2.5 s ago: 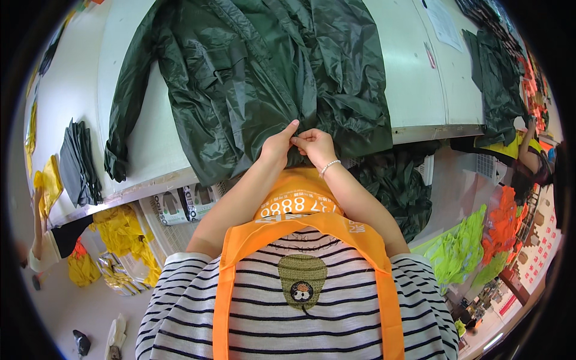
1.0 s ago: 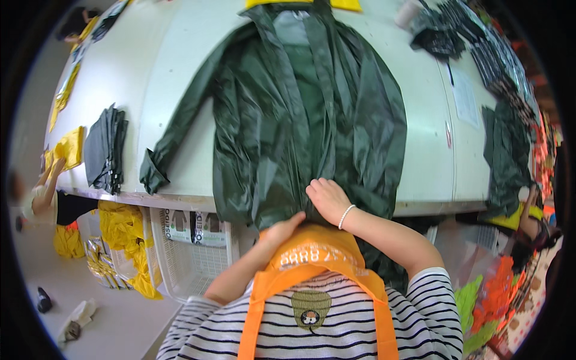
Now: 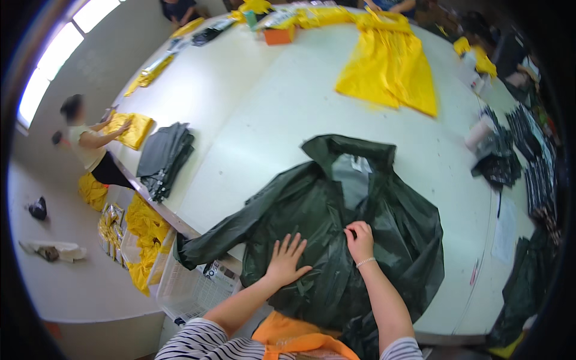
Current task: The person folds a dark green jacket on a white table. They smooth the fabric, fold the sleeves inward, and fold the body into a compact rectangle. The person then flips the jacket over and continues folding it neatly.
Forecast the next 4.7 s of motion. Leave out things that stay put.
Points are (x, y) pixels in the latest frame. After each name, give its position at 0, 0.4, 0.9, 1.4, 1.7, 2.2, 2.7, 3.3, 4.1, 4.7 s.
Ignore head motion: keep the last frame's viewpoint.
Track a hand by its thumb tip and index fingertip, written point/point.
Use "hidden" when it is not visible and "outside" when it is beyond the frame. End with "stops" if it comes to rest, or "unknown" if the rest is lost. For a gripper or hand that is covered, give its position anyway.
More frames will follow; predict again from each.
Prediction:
dark green rain jacket: (337, 243) (334, 248) (341, 242) (336, 238) (336, 236) (335, 237) (334, 236) (336, 243) (335, 242) (343, 231)
left hand: (308, 266)/(303, 239) (318, 190)/(306, 173) (351, 166)/(355, 161) (329, 166)/(330, 169) (343, 176)/(327, 178) (350, 177)/(342, 182) (351, 172)/(346, 178) (341, 228)/(327, 231) (324, 240)/(320, 225) (275, 228)/(273, 199)
right hand: (345, 228)/(348, 228) (361, 195)/(372, 184) (353, 215)/(358, 207) (356, 196)/(357, 197) (360, 173)/(371, 167) (356, 181)/(358, 180) (352, 182)/(354, 180) (344, 237)/(347, 236) (338, 240)/(342, 239) (395, 258)/(414, 246)

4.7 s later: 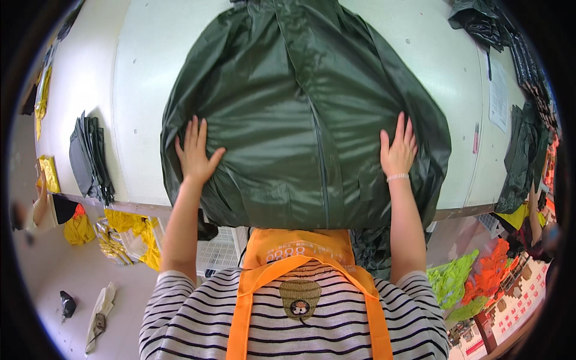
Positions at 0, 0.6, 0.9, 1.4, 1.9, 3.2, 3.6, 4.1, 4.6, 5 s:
dark green rain jacket: (304, 117) (304, 66) (304, 66) (303, 66) (310, 79) (302, 73) (309, 48) (316, 58) (325, 73) (316, 107)
left hand: (223, 148)/(202, 119) (308, 79)/(287, 83) (308, 81)/(297, 89) (305, 68)/(301, 75) (316, 158)/(301, 164) (258, 192)/(243, 169) (276, 151)/(262, 136) (318, 167)/(308, 179) (323, 168)/(310, 169) (314, 202)/(311, 176)
right hand: (382, 131)/(403, 113) (319, 79)/(323, 79) (316, 86)/(318, 85) (304, 85)/(313, 83) (321, 158)/(328, 153) (365, 181)/(390, 163) (355, 146)/(370, 133) (320, 179)/(324, 174) (316, 191)/(321, 189) (466, 134)/(467, 131)

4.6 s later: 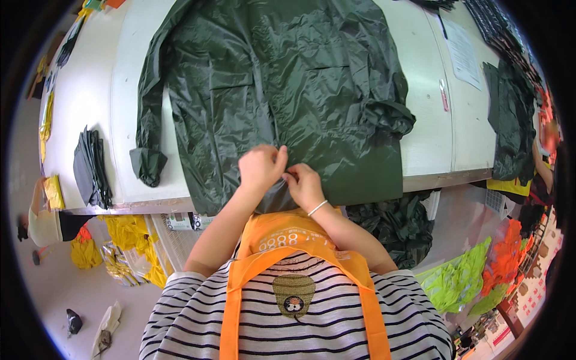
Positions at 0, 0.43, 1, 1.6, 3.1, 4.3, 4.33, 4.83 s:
dark green rain jacket: (275, 72) (274, 103) (263, 102) (263, 102) (262, 103) (260, 100) (261, 100) (258, 107)
small thread snips: (444, 96) (443, 93) (441, 82) (249, 146) (259, 136) (271, 100) (274, 101) (256, 192)
left hand: (283, 153)/(273, 157) (286, 189)/(278, 165) (236, 134)/(237, 136) (237, 135)/(240, 134) (248, 130)/(252, 131) (197, 134)/(192, 128) (197, 133)/(190, 126) (191, 139)/(183, 119)
right hand: (284, 177)/(289, 175) (428, 97)/(430, 95) (436, 90)/(437, 91) (253, 142)/(249, 138) (262, 143)/(261, 132) (257, 117)/(261, 104) (257, 115)/(263, 102) (262, 189)/(248, 176)

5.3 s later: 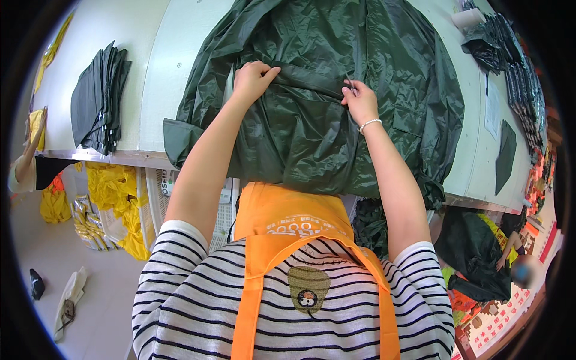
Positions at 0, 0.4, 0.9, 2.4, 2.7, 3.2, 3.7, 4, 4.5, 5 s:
dark green rain jacket: (335, 85) (325, 83) (314, 85) (314, 87) (320, 84) stops
small thread snips: (351, 85) (335, 122) (260, 115) (281, 122) (272, 125) (268, 122) (270, 122) (270, 122) (271, 120) (258, 120)
left hand: (277, 71)/(269, 72) (193, 132)/(183, 115) (203, 133)/(218, 120) (248, 121)/(249, 121) (245, 116)/(247, 116) (245, 113)/(246, 115) (242, 113)/(243, 112) (241, 111)/(243, 112) stops
right hand: (344, 90)/(345, 84) (329, 121)/(330, 117) (241, 139)/(241, 129) (271, 127)/(280, 120) (268, 130)/(277, 121) (265, 127)/(275, 123) (263, 126)/(272, 121) (262, 127)/(270, 120) (262, 127)/(267, 116) (255, 126)/(260, 116)

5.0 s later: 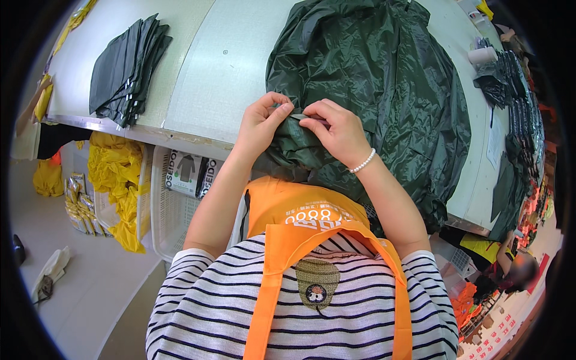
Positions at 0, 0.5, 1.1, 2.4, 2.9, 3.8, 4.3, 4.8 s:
dark green rain jacket: (369, 94) (371, 99) (372, 99) (384, 103) (381, 102) (393, 115) (391, 111) (399, 119)
small thread snips: (308, 118) (338, 103) (351, 89) (396, 127) (366, 139) (393, 161) (451, 175) (428, 173)
left hand: (288, 105)/(289, 106) (241, 158)/(237, 156) (302, 123)/(293, 97) (290, 113)/(287, 99) (316, 131)/(316, 131) (300, 188)/(301, 160) (360, 178)/(370, 151) (388, 153)/(404, 135)
right hand: (304, 123)/(309, 114) (309, 110)/(322, 103) (322, 90)/(342, 97) (381, 119)/(392, 127) (360, 142)/(365, 133) (393, 164)/(392, 160) (448, 176)/(452, 168) (429, 170)/(430, 165)

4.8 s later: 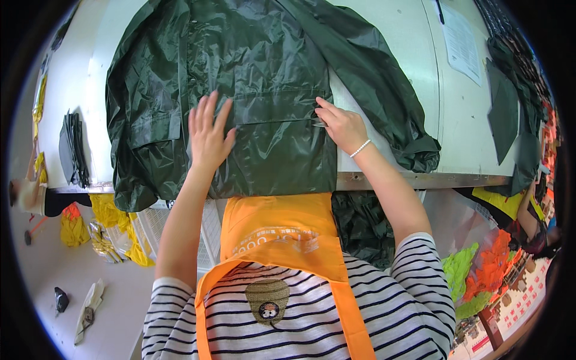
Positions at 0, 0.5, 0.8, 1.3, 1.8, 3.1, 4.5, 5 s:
dark green rain jacket: (212, 90) (217, 84) (219, 76) (224, 80) (224, 81) (213, 98) (263, 90) (244, 100)
small thread snips: (320, 124) (325, 65) (324, 63) (338, 116) (332, 116) (308, 69) (392, 166) (384, 175)
left hand: (229, 129)/(229, 102) (240, 83)/(234, 70) (317, 120)/(324, 112) (315, 104)/(317, 98) (316, 102)/(315, 100) (236, 200)/(229, 202) (330, 146)/(342, 149) (346, 155)/(353, 131)
right hand: (322, 119)/(319, 111) (318, 67)/(320, 72) (316, 66)/(319, 71) (337, 118)/(344, 113) (330, 122)/(337, 117) (300, 71)/(306, 71) (372, 171)/(372, 153) (360, 175)/(368, 161)

